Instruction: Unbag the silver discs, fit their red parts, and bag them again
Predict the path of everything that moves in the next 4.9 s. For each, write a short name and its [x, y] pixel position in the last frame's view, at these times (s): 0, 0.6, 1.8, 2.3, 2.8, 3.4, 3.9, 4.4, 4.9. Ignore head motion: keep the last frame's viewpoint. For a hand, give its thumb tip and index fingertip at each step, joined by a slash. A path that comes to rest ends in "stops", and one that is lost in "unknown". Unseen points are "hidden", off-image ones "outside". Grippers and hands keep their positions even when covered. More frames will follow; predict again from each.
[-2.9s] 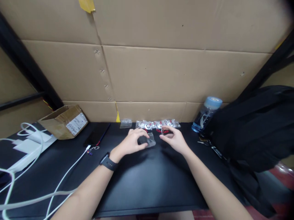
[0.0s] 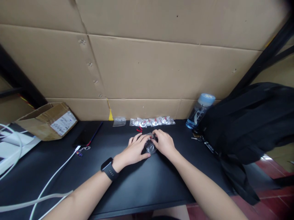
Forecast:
clear plastic bag: [151, 146] [151, 145] [148, 137] [147, 140] [148, 140] [149, 138] [152, 130] [155, 123] [152, 123]
pair of silver discs with red parts: [151, 141] [150, 138] [149, 140] [148, 141] [149, 140] [150, 138] [153, 130] [156, 123] [152, 123]
left hand: [149, 155]/[151, 137] [141, 146]/[151, 142] [144, 140]/[143, 133] [143, 139]/[144, 134] [145, 141]/[146, 132] [142, 140]/[143, 133] [137, 139]/[138, 139] [138, 140]/[139, 141] [138, 140]/[140, 135]
right hand: [153, 140]/[153, 136] [159, 143]/[153, 142] [155, 140]/[156, 143] [151, 143]/[150, 141] [151, 143]/[150, 136] [154, 139]/[155, 132] unknown

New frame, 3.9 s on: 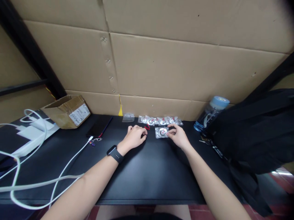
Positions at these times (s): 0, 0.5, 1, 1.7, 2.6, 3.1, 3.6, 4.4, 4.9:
clear plastic bag: [161, 128] [163, 122] [160, 122] [157, 124] stops
pair of silver discs with red parts: [161, 128] [164, 122] [160, 121] [157, 124] stops
silver disc: hidden [172, 136] [173, 136] [173, 136] [166, 134] [156, 134] [155, 134] [155, 140] [156, 146]
small red part: hidden hidden hidden hidden [147, 133] [152, 133] [153, 134] [157, 139] [156, 144]
left hand: [145, 136]/[146, 136] [146, 137]/[146, 137] [146, 136]/[148, 132] [145, 134]/[148, 129] [146, 133]/[146, 135] [154, 135]/[155, 134] [154, 135]/[156, 136] [158, 144]/[159, 136] [149, 135]/[151, 127]

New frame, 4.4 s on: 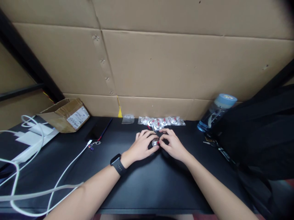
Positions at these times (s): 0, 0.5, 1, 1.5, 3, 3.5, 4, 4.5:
silver disc: [156, 143] [156, 149] stops
silver disc: hidden [170, 140] [175, 139] [173, 141] [155, 137] [155, 137] [157, 138] [155, 143]
small red part: [150, 128] [150, 128] [150, 128] hidden [153, 137] [153, 138] [155, 139] [158, 141]
left hand: [159, 147]/[159, 139] [149, 137]/[151, 128] [150, 136]/[152, 130] [145, 134]/[149, 133] [156, 138]/[154, 131] [152, 138]/[154, 133] [154, 137]/[154, 137] [158, 143]/[157, 132]
right hand: [160, 141]/[160, 144] [166, 142]/[165, 141] [174, 145]/[172, 139] [173, 146]/[170, 139] [157, 144]/[157, 133] [155, 146]/[157, 133] [160, 139]/[158, 140] [160, 140]/[160, 142]

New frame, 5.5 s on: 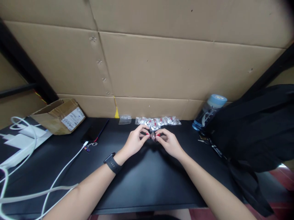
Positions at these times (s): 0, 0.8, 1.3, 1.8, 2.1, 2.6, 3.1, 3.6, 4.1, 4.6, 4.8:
silver disc: [152, 136] [153, 138] [157, 135] [167, 142] [166, 146] [166, 146] [161, 143] [156, 139] [154, 138] stops
silver disc: [154, 137] [153, 138] [158, 135] [168, 142] [167, 145] [167, 144] [162, 142] [156, 139] [154, 137] stops
small red part: [158, 135] [158, 139] [162, 134] [170, 140] [169, 143] [168, 143] [163, 142] [157, 139] [155, 137] stops
clear plastic bag: [125, 120] [125, 120] [125, 125] [160, 142] [156, 140] [155, 140] [154, 140] [155, 142] [154, 145] [156, 145] [157, 145]
left hand: [150, 135]/[149, 129] [148, 135]/[148, 132] [132, 133]/[127, 134] [155, 164]/[162, 156] [155, 162]/[163, 150] [155, 163]/[161, 149] [155, 164]/[160, 152] [154, 166]/[161, 153] [145, 150]/[151, 146] [149, 149]/[152, 145] [150, 147]/[152, 145]
right hand: [156, 137]/[156, 137] [153, 145]/[153, 134] [158, 141]/[156, 132] [169, 148]/[162, 140] [169, 151]/[164, 147] [166, 152]/[163, 141] [162, 148]/[158, 139] [159, 141]/[153, 134] [158, 146]/[157, 142] [162, 141]/[159, 141] [162, 141]/[158, 142]

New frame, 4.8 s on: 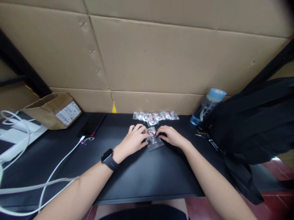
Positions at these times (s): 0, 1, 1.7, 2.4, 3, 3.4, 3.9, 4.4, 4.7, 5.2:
silver disc: [151, 132] [152, 132] [151, 130] [151, 134] [163, 126] [163, 122] stops
silver disc: [152, 131] [153, 131] [151, 130] [151, 133] [164, 126] [164, 122] stops
clear plastic bag: [154, 139] [152, 132] [151, 130] [151, 133] [164, 126] [164, 122] stops
left hand: [147, 142]/[149, 140] [147, 131]/[146, 130] [145, 131]/[147, 125] [144, 134]/[146, 128] [151, 143]/[154, 137] [145, 135]/[146, 132] [139, 132]/[134, 122] [140, 136]/[136, 125] [140, 135]/[136, 124] unknown
right hand: [159, 136]/[156, 136] [160, 133]/[160, 133] [155, 131]/[154, 126] [156, 135]/[153, 131] [167, 129]/[164, 126] [167, 125]/[162, 121] [165, 132]/[171, 125] [164, 133]/[171, 126] [164, 132]/[169, 122] [164, 133]/[166, 123]

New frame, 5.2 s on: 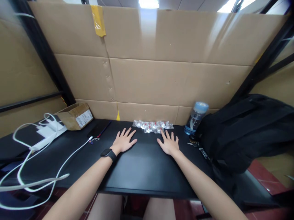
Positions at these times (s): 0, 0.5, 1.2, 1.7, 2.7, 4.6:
clear plastic bag: [148, 130] [148, 130] [143, 143] [144, 141] [142, 140] [121, 122]
pair of silver discs with red parts: [148, 129] [148, 129] [144, 142] [143, 145] [141, 151] [143, 150]
right hand: [158, 139]/[161, 131] [149, 134]/[146, 130] [145, 136]/[144, 138] [145, 132]/[145, 134] [143, 132]/[147, 130] [158, 134]/[157, 131]

